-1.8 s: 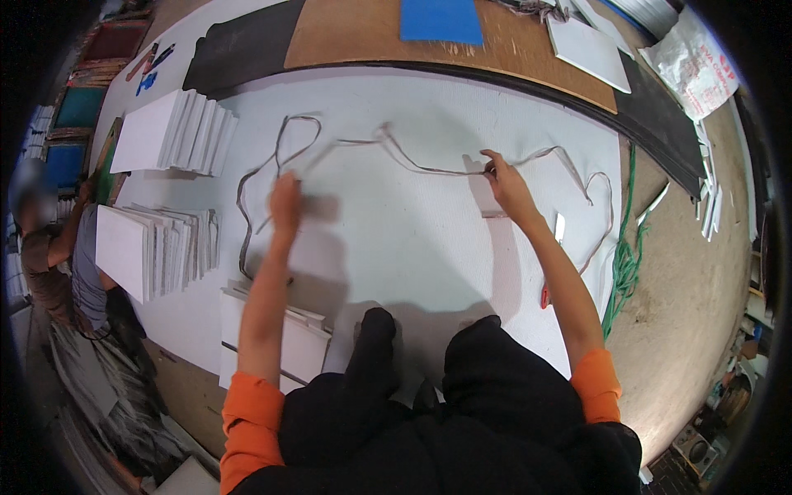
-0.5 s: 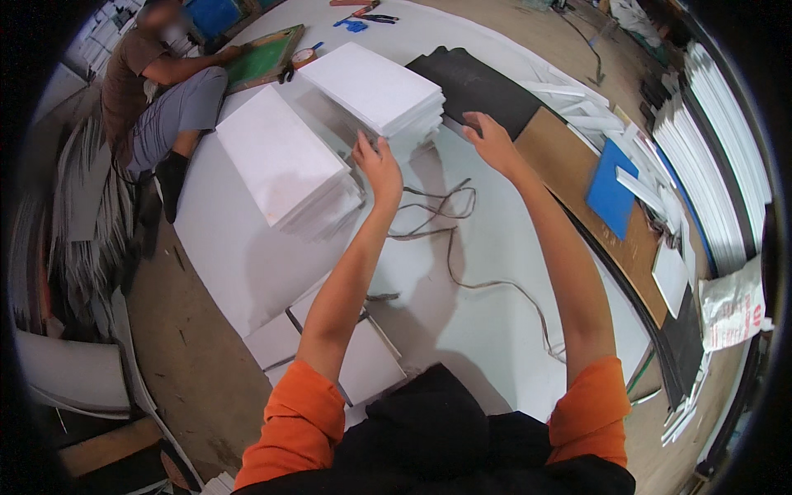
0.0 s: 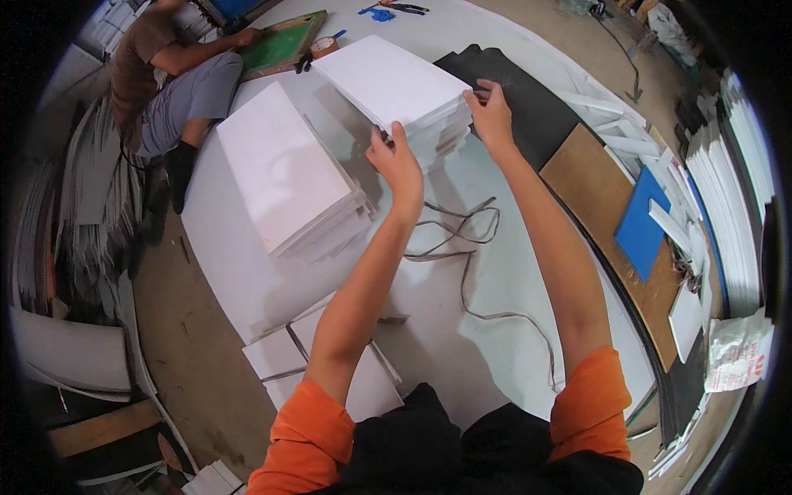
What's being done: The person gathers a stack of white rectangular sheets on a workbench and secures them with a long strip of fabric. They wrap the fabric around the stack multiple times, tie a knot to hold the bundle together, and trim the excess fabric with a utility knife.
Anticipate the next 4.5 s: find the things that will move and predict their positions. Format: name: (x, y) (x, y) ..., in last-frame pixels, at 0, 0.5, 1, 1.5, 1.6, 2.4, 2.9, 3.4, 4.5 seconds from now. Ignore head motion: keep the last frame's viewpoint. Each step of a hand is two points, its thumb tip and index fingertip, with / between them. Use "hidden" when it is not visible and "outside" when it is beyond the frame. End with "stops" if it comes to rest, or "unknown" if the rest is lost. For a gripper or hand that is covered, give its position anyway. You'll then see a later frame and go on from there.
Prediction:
batch of white sheets: (394, 84) (389, 85) (391, 86) (404, 108) (429, 128) (571, 249) (576, 234) (564, 336) (539, 357)
left hand: (392, 128)/(378, 127) (385, 125)/(372, 129) (394, 131)/(372, 134) (397, 139)/(398, 149) (411, 173)/(414, 174) (530, 268)/(532, 220) (531, 261)/(530, 216) (558, 323)/(554, 305) (394, 152)/(382, 146)
right hand: (463, 94)/(480, 83) (450, 94)/(471, 82) (439, 97)/(463, 90) (458, 121)/(487, 109) (480, 164)/(503, 141) (562, 286)/(576, 252) (571, 274)/(584, 239) (580, 331)/(578, 325) (449, 124)/(458, 102)

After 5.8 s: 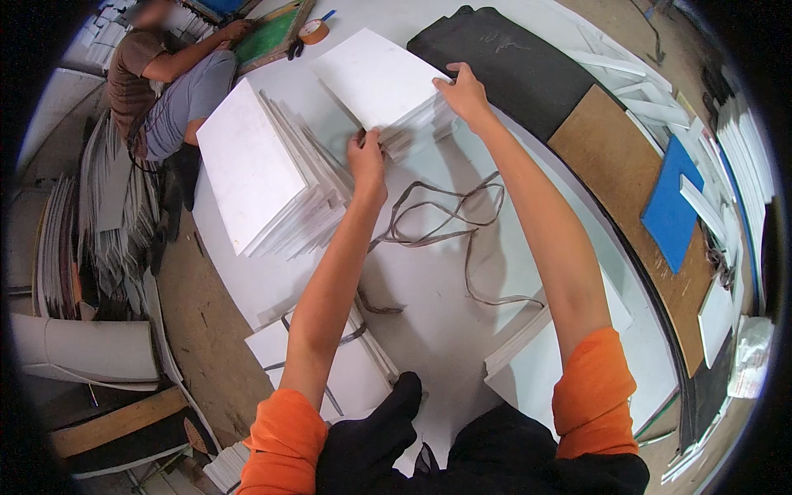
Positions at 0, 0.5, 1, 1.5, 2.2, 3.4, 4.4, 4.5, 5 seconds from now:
batch of white sheets: (380, 80) (452, 126) (530, 229) (612, 319) (545, 370) stops
batch of white sheets: hidden hidden (397, 98) (397, 98) (397, 98) (391, 92) (391, 92) (402, 98) (471, 184)
left hand: (373, 127)/(374, 131) (434, 199)/(431, 178) (477, 248)/(467, 195) (586, 286)/(592, 221) (511, 242)/(496, 202) (382, 143)/(374, 141) (383, 133)/(385, 137) (384, 133)/(392, 139) (463, 242)/(431, 203)
right hand: (436, 82)/(455, 69) (515, 156)/(543, 123) (524, 267)/(552, 213) (617, 315)/(635, 294) (614, 289)/(643, 278) (443, 102)/(452, 91) (436, 95)/(459, 85) (445, 100)/(466, 92) (511, 250)/(550, 192)

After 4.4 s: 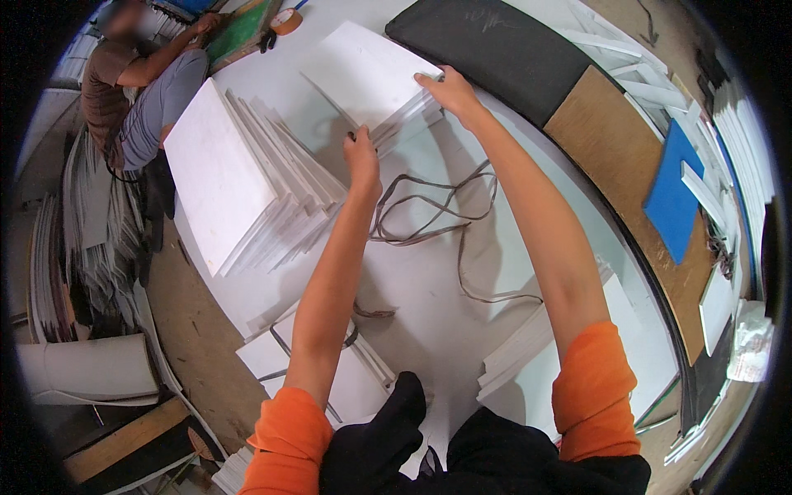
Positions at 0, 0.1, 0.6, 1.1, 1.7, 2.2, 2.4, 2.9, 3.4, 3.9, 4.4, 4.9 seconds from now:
batch of white sheets: (369, 79) (381, 86) (463, 180) (502, 245) (591, 364) (557, 369) stops
batch of white sheets: hidden hidden (368, 91) (368, 91) (368, 91) (368, 91) (368, 91) (373, 90) (374, 90) (400, 111) (465, 162) (501, 268)
left hand: (363, 124)/(365, 128) (364, 125)/(373, 130) (455, 242)/(419, 200) (469, 276)/(448, 222) (586, 355)/(593, 308) (558, 322)/(551, 272) (468, 222)/(444, 188) (388, 146)/(363, 140) (371, 138)/(357, 141) (395, 140)/(397, 150) (450, 244)/(421, 201) (455, 273)/(434, 209)
right hand: (419, 80)/(443, 68) (428, 86)/(451, 75) (509, 250)/(549, 184) (510, 283)/(539, 224) (608, 375)/(611, 359) (616, 350)/(643, 345) (600, 226)/(624, 198) (434, 107)/(451, 90) (427, 100)/(446, 92) (454, 131)/(472, 125) (504, 174)/(516, 139) (518, 288)/(546, 221)

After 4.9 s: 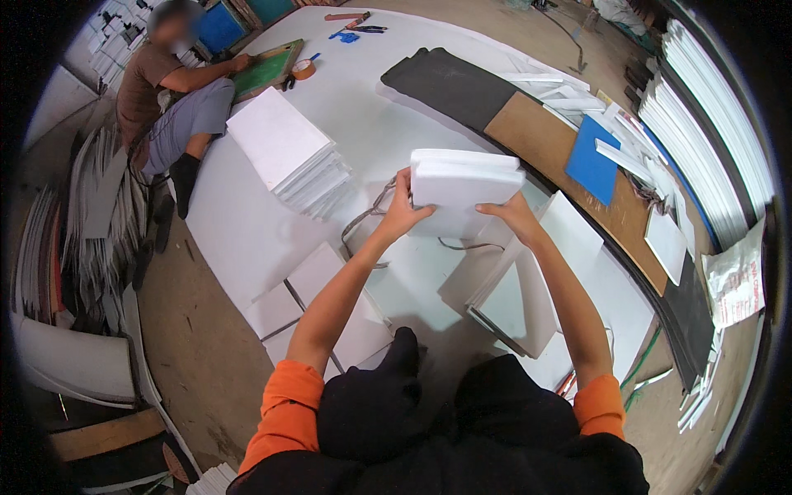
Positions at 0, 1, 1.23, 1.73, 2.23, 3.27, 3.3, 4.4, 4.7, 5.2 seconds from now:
batch of white sheets: (464, 188) (565, 268) (551, 282) (560, 261) stops
batch of white sheets: hidden hidden hidden hidden hidden (333, 206) (335, 204) (376, 118) (369, 105) (364, 105)
tall pile of white sheets: (285, 146) (285, 146) (285, 146) (285, 146) (285, 146) (285, 159) (287, 156) (290, 167) (302, 157) (304, 156)
left hand: (435, 207)/(419, 168) (567, 234)/(552, 197) (548, 257)/(533, 220) (377, 206)/(372, 198) (290, 213)/(302, 214) (293, 226)/(294, 217) (295, 222)/(297, 214) (303, 218)/(307, 212) (303, 218)/(306, 210) (275, 203)/(290, 201)
right hand: (479, 210)/(490, 173) (595, 263)/(592, 260) (571, 281)/(587, 286) (446, 140)/(453, 131) (357, 152)/(355, 165) (343, 175)/(345, 180) (347, 173)/(350, 178) (423, 112)/(421, 108) (430, 110)/(428, 104) (422, 118)/(419, 112)

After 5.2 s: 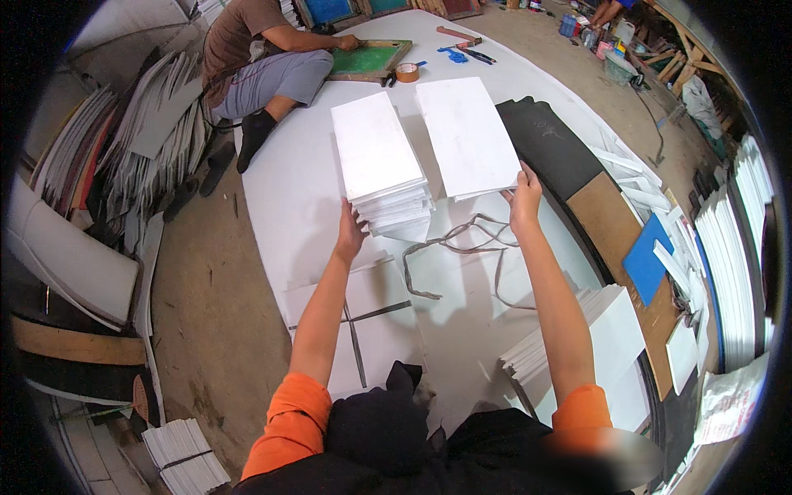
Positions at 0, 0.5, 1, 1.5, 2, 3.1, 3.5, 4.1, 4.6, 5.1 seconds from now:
long grey fabric strip: (476, 244) (476, 244) (476, 244) (476, 244) (476, 244) (476, 244) (476, 244) (476, 244) (476, 244) (504, 285)
batch of white sheets: (468, 136) (422, 112) (439, 113) (472, 142) (503, 141) (613, 380) (608, 387) (618, 383) (607, 377) (607, 376)
tall pile of white sheets: (380, 158) (397, 172) (411, 182) (432, 183) stops
left hand: (345, 198)/(356, 200) (372, 162)/(369, 151) (390, 153)/(382, 124) (442, 146)/(442, 134) (467, 143)/(459, 132) (585, 331)/(591, 296) (573, 343)/(589, 308) (581, 349)/(595, 304) (569, 319)/(570, 298) (515, 309)/(520, 300)
right hand: (520, 171)/(517, 162) (481, 159)/(479, 152) (493, 164)/(495, 156) (510, 190)/(511, 184) (538, 201)/(542, 193) (605, 367)/(612, 357) (592, 382)/(611, 377) (598, 375)/(616, 369) (606, 387)/(607, 375) (556, 384)/(568, 373)

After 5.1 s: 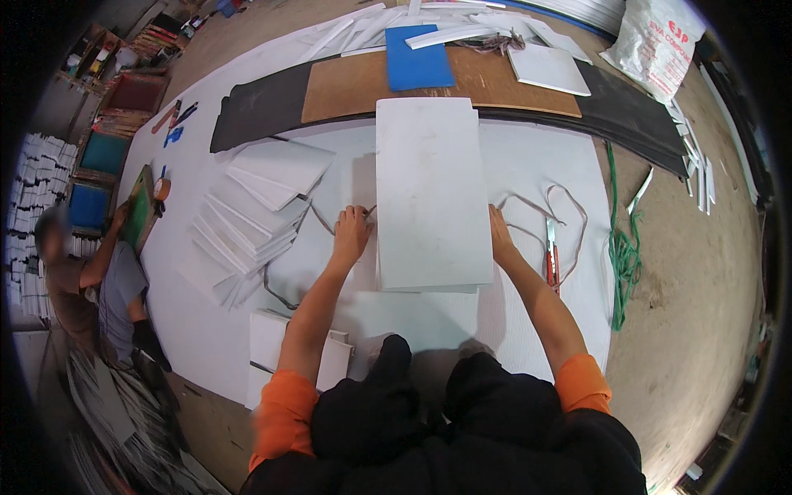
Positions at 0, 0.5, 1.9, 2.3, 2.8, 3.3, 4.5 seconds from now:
long grey fabric strip: (369, 210) (373, 203) (478, 149) (431, 151) (409, 156) (471, 225) (471, 225)
batch of white sheets: (432, 193) (432, 193) (432, 193) (432, 193) (432, 193) (425, 184) (405, 157)
left hand: (371, 224)/(365, 214) (368, 203)/(362, 211) (396, 158)/(383, 157) (420, 162)/(417, 155) (415, 183)/(389, 169) (356, 258)/(395, 253) (321, 174)/(353, 168)
right hand: (478, 221)/(474, 202) (475, 219)/(478, 209) (475, 161)/(487, 160) (444, 156)/(438, 145) (436, 170)/(420, 163) (426, 158)/(405, 143) (437, 132)/(452, 105)

